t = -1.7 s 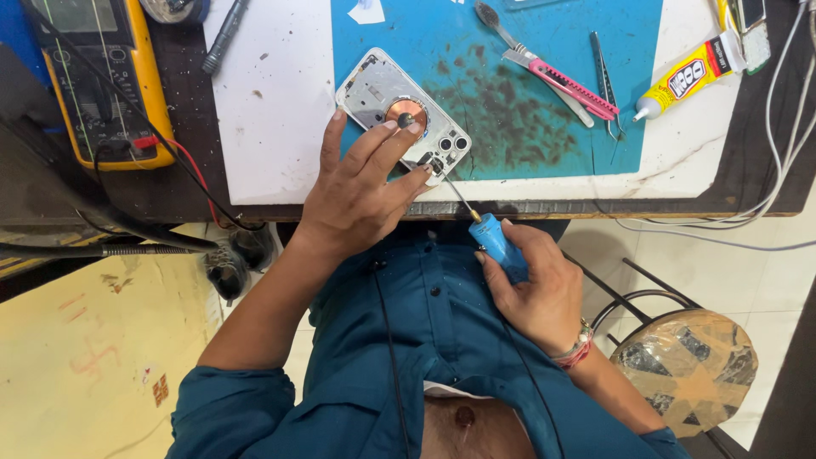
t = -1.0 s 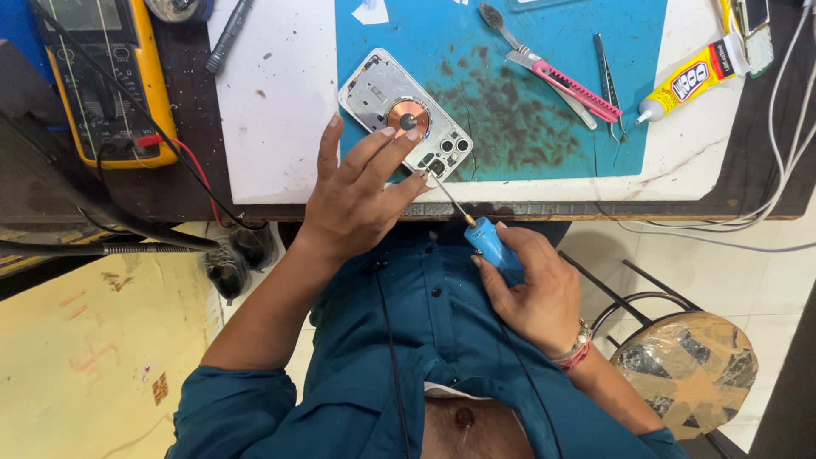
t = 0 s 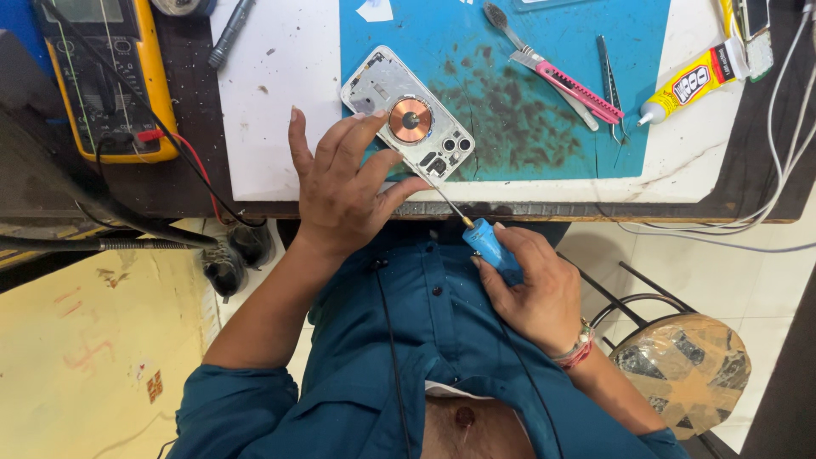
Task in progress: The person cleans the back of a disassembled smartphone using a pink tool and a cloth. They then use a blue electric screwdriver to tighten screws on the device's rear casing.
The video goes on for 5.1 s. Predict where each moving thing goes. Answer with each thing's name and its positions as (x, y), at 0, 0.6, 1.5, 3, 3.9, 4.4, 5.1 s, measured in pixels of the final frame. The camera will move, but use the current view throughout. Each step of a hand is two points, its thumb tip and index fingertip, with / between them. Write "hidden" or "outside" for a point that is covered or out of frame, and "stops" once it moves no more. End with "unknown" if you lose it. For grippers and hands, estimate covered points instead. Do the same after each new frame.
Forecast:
blue electric screwdriver: (495, 251) (497, 252) (493, 247) (483, 241) (468, 224) (479, 251) (499, 294)
left hand: (425, 185)/(397, 160) (426, 186)/(395, 159) (424, 183)/(393, 154) (426, 186)/(389, 155) (426, 188)/(370, 123) (401, 228)/(401, 206) (380, 268)/(380, 265)
right hand: (480, 261)/(498, 228) (483, 261)/(499, 230) (480, 257)/(495, 224) (470, 249)/(484, 216) (457, 235)/(469, 200) (467, 274)/(470, 230) (501, 325)/(481, 281)

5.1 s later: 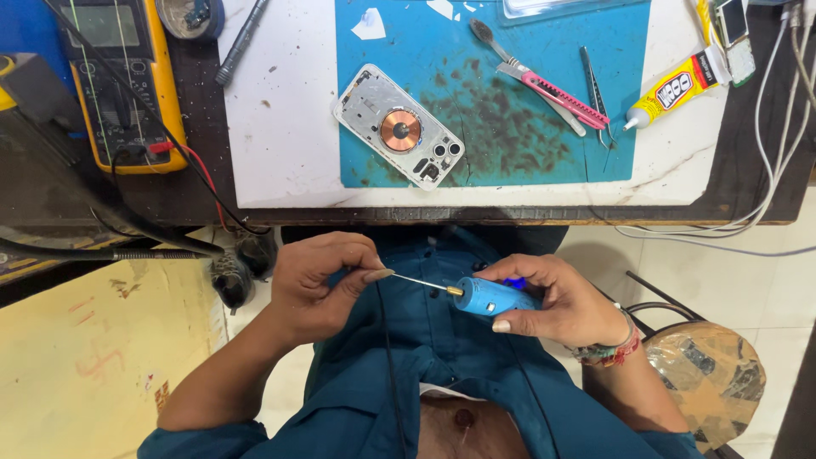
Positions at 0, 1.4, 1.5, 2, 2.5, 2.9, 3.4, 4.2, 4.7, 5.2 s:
white disassembled smartphone: (398, 126) (408, 149) stops
blue electric screwdriver: (495, 298) (509, 230) (504, 231) (499, 233) (496, 233) (493, 232) (490, 227) (487, 224) stops
left hand: (376, 272)/(376, 269) (425, 189)/(376, 132) (425, 194)/(415, 152) (416, 191)/(428, 162) (417, 192)/(429, 161) (416, 190)/(430, 160) (410, 196)/(430, 158) stops
right hand: (496, 328)/(477, 286) (491, 240)/(517, 210) (490, 241)/(513, 212) (487, 245)/(506, 213) (485, 244)/(504, 214) (482, 240)/(502, 212) (480, 235)/(500, 205) (474, 233)/(494, 201) stops

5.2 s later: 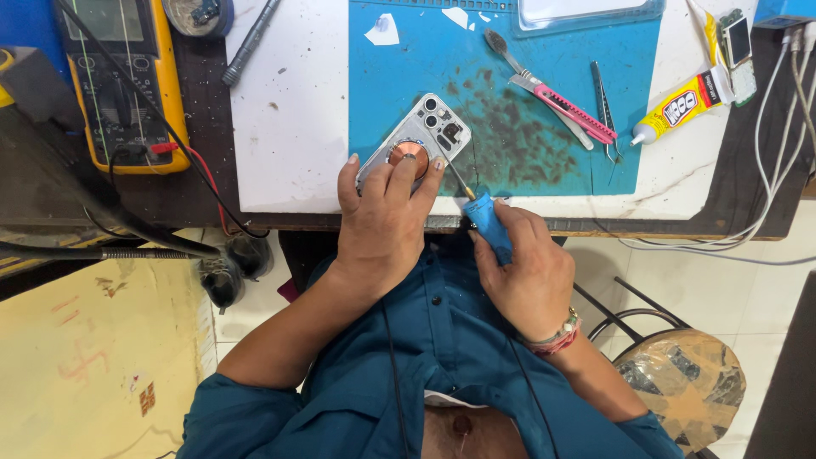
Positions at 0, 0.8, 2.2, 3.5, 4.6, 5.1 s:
white disassembled smartphone: (411, 154) (410, 156) (409, 160) (413, 169) (451, 167) (455, 165)
blue electric screwdriver: (491, 229) (485, 216) (486, 211) (713, 160) stops
pink utility knife: (566, 108) (566, 108) (566, 108) (571, 115) (529, 176) (526, 154)
left hand: (415, 200)/(436, 164) (417, 200)/(436, 164) (416, 206)/(434, 169) (411, 247)/(362, 178) (443, 238)/(437, 169) (454, 235)/(446, 159)
right hand: (476, 236)/(498, 205) (471, 227)/(492, 190) (471, 220)/(487, 186) (560, 114)/(564, 77) (484, 153)/(484, 144) (471, 150)/(462, 130)

